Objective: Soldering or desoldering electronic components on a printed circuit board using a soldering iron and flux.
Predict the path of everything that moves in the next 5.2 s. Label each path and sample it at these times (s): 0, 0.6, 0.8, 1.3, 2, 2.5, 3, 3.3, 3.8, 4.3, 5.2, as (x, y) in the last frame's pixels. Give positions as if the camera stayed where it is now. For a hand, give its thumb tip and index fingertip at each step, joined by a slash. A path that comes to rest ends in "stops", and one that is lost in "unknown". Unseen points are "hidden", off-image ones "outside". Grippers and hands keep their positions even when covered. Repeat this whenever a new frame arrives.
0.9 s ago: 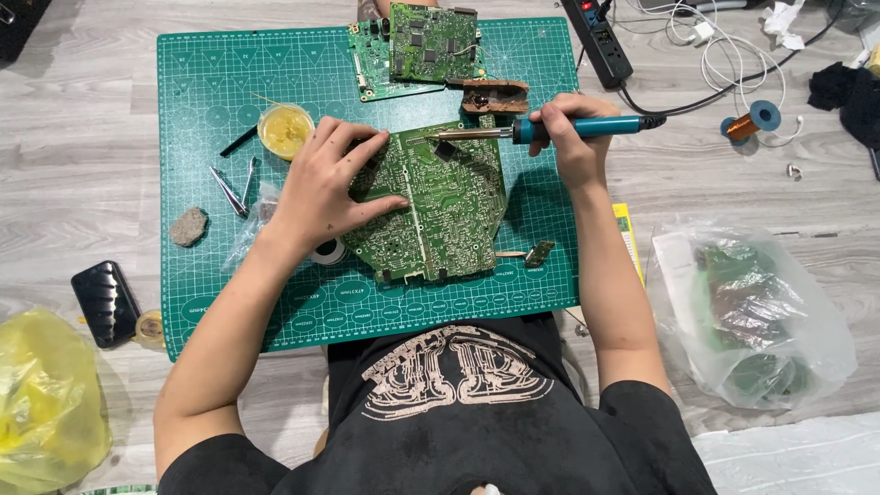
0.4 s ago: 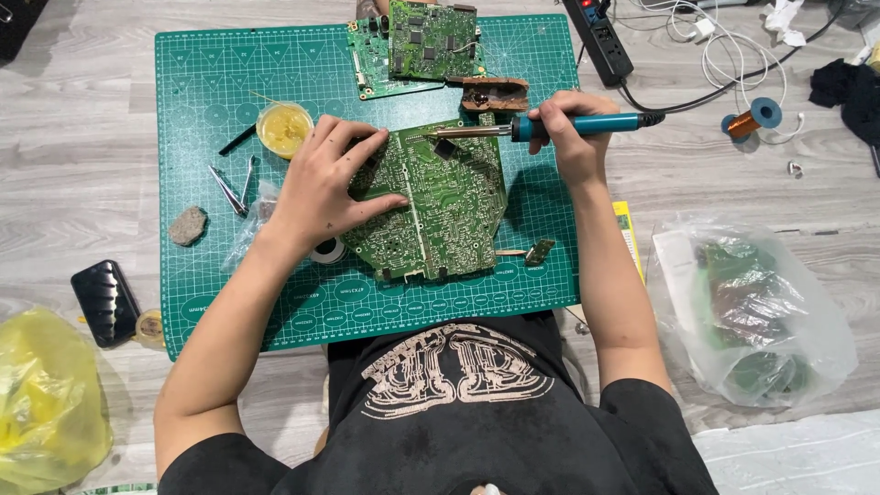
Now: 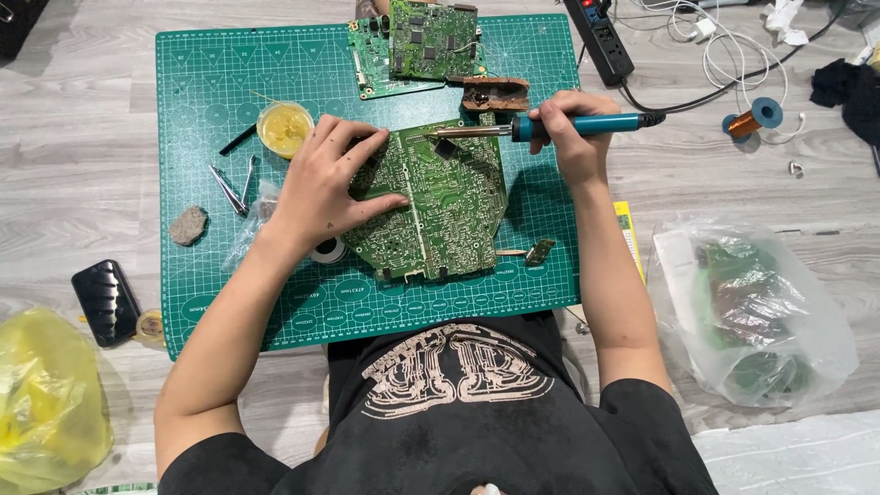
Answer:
teal-handled soldering iron: (524, 128) (522, 128) (519, 130) (513, 138) (501, 144) stops
right hand: (542, 107)/(535, 116) (542, 110)/(536, 115) (535, 112)/(528, 116) (526, 126)/(524, 124) (511, 137)/(511, 133) (510, 139)/(510, 132) (508, 144)/(506, 135) stops

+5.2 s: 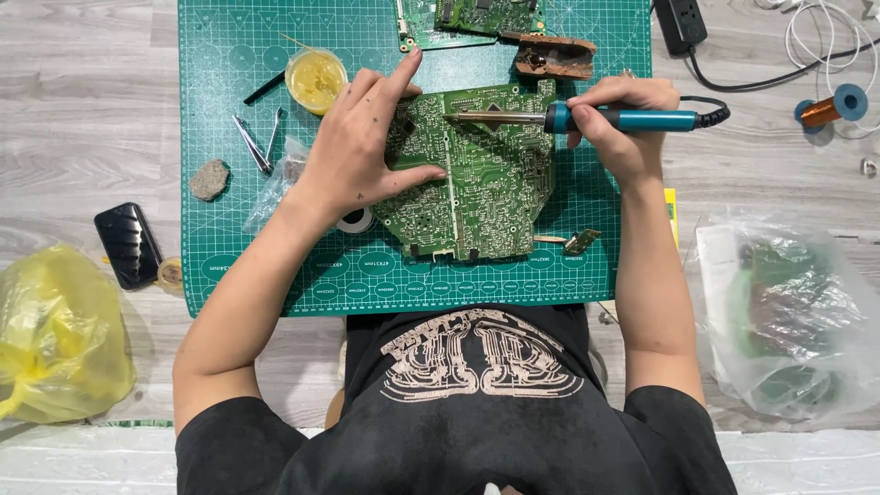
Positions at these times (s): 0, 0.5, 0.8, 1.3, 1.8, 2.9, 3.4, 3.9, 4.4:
right hand: (575, 116)/(573, 105) (582, 111)/(583, 103) (581, 113)/(581, 105) (577, 116)/(579, 106) (576, 116)/(578, 107) (578, 115)/(580, 108) (585, 114)/(587, 107) stops

